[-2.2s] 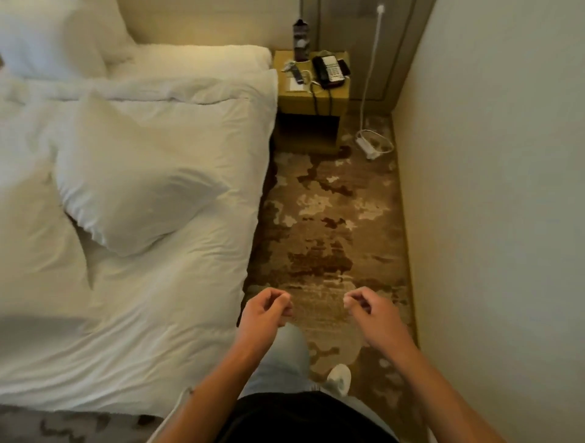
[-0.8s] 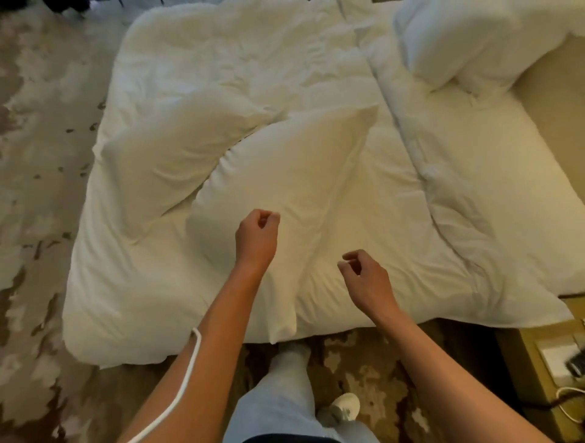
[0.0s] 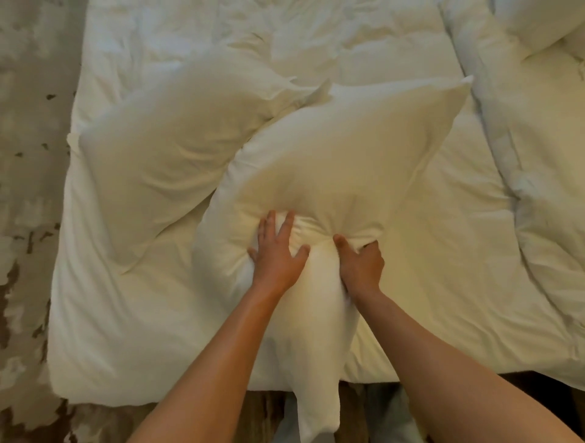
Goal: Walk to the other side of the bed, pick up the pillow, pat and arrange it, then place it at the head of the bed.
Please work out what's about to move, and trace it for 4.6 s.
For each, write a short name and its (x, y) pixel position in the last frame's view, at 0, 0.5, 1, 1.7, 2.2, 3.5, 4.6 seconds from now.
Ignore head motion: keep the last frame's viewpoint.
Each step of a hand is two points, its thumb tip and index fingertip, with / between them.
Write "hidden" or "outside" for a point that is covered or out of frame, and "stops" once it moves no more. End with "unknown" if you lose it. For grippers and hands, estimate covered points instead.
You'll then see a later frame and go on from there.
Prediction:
large white pillow: (315, 210) (412, 252) outside outside outside outside outside
left hand: (306, 245)/(289, 212) (443, 270)/(385, 205) outside outside outside outside outside
right hand: (337, 235)/(351, 243) (496, 185)/(509, 210) outside outside outside outside outside

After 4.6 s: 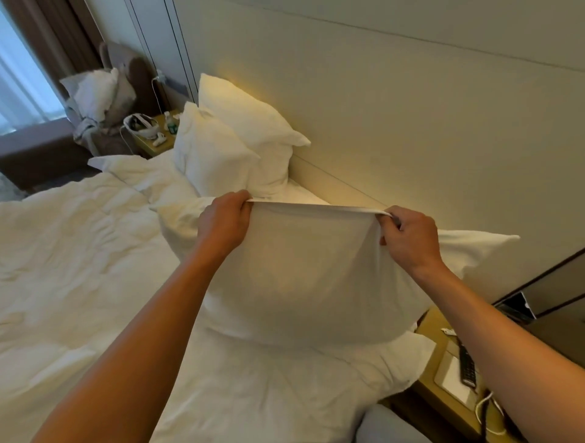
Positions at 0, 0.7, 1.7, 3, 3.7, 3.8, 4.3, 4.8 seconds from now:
large white pillow: (311, 269) (342, 229) (352, 213) (324, 171) (342, 167) (341, 162) (321, 180) (330, 160)
left hand: (245, 199)/(249, 205) (275, 206)/(277, 211) (283, 203)/(284, 206) (289, 128)/(289, 138) (302, 134)/(300, 146) (302, 122)/(300, 133) (285, 151)/(283, 161) (301, 110)/(302, 119)
right hand: (383, 214)/(379, 228) (369, 202)/(366, 211) (364, 206)/(362, 211) (386, 150)/(386, 160) (390, 168)/(388, 178) (390, 161)/(392, 173) (360, 183)/(358, 190) (377, 145)/(372, 155)

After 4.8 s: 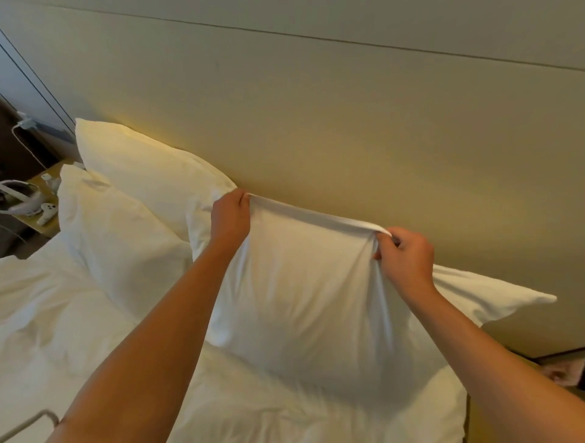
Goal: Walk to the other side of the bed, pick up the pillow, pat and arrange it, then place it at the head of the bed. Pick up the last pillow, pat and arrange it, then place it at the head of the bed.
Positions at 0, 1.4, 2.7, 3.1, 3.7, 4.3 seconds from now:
large white pillow: (320, 297) (357, 267) outside stops
left hand: (241, 192)/(246, 201) (373, 296)/(346, 288) unknown
right hand: (383, 235)/(381, 253) (394, 296)/(387, 270) unknown

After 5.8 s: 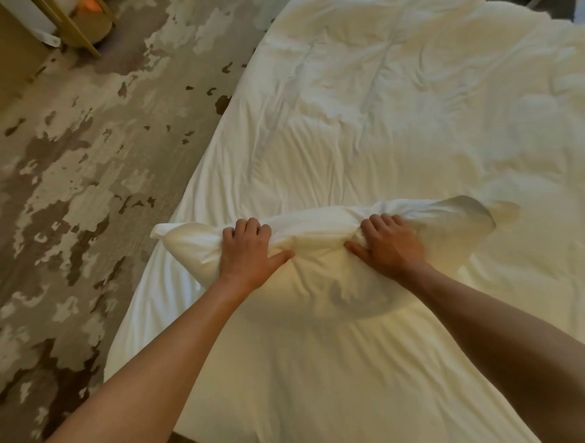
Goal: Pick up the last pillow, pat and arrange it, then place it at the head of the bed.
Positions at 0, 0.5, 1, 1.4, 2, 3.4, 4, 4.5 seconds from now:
smaller white pillow: (320, 260) (349, 321) outside outside outside outside outside outside
left hand: (292, 253)/(264, 241) (309, 347)/(281, 333) outside outside outside outside unknown
right hand: (348, 241)/(370, 234) (397, 325)/(417, 331) outside outside outside unknown

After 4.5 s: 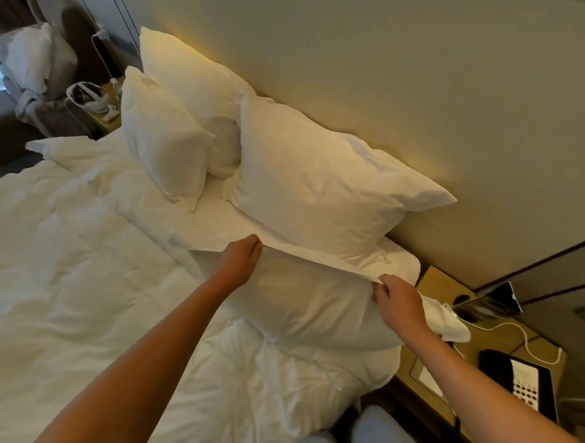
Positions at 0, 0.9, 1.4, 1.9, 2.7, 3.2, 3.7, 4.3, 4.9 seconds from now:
smaller white pillow: (315, 301) (305, 282) (279, 240) (282, 216) (268, 229) (257, 243) (250, 210) (267, 210) (266, 211)
left hand: (258, 244)/(254, 255) (251, 215)/(253, 225) (226, 160)/(227, 171) (238, 139)/(240, 151) (248, 239)/(232, 218) (236, 258)/(219, 242) (252, 225)/(231, 214) (272, 215)/(242, 212) (265, 216)/(236, 213)
right hand: (377, 282)/(376, 296) (362, 257)/(362, 274) (330, 207)/(334, 228) (324, 205)/(328, 221) (261, 251)/(273, 218) (268, 230)/(273, 235) (267, 186)/(272, 176) (282, 195)/(289, 202) (278, 198)/(284, 204)

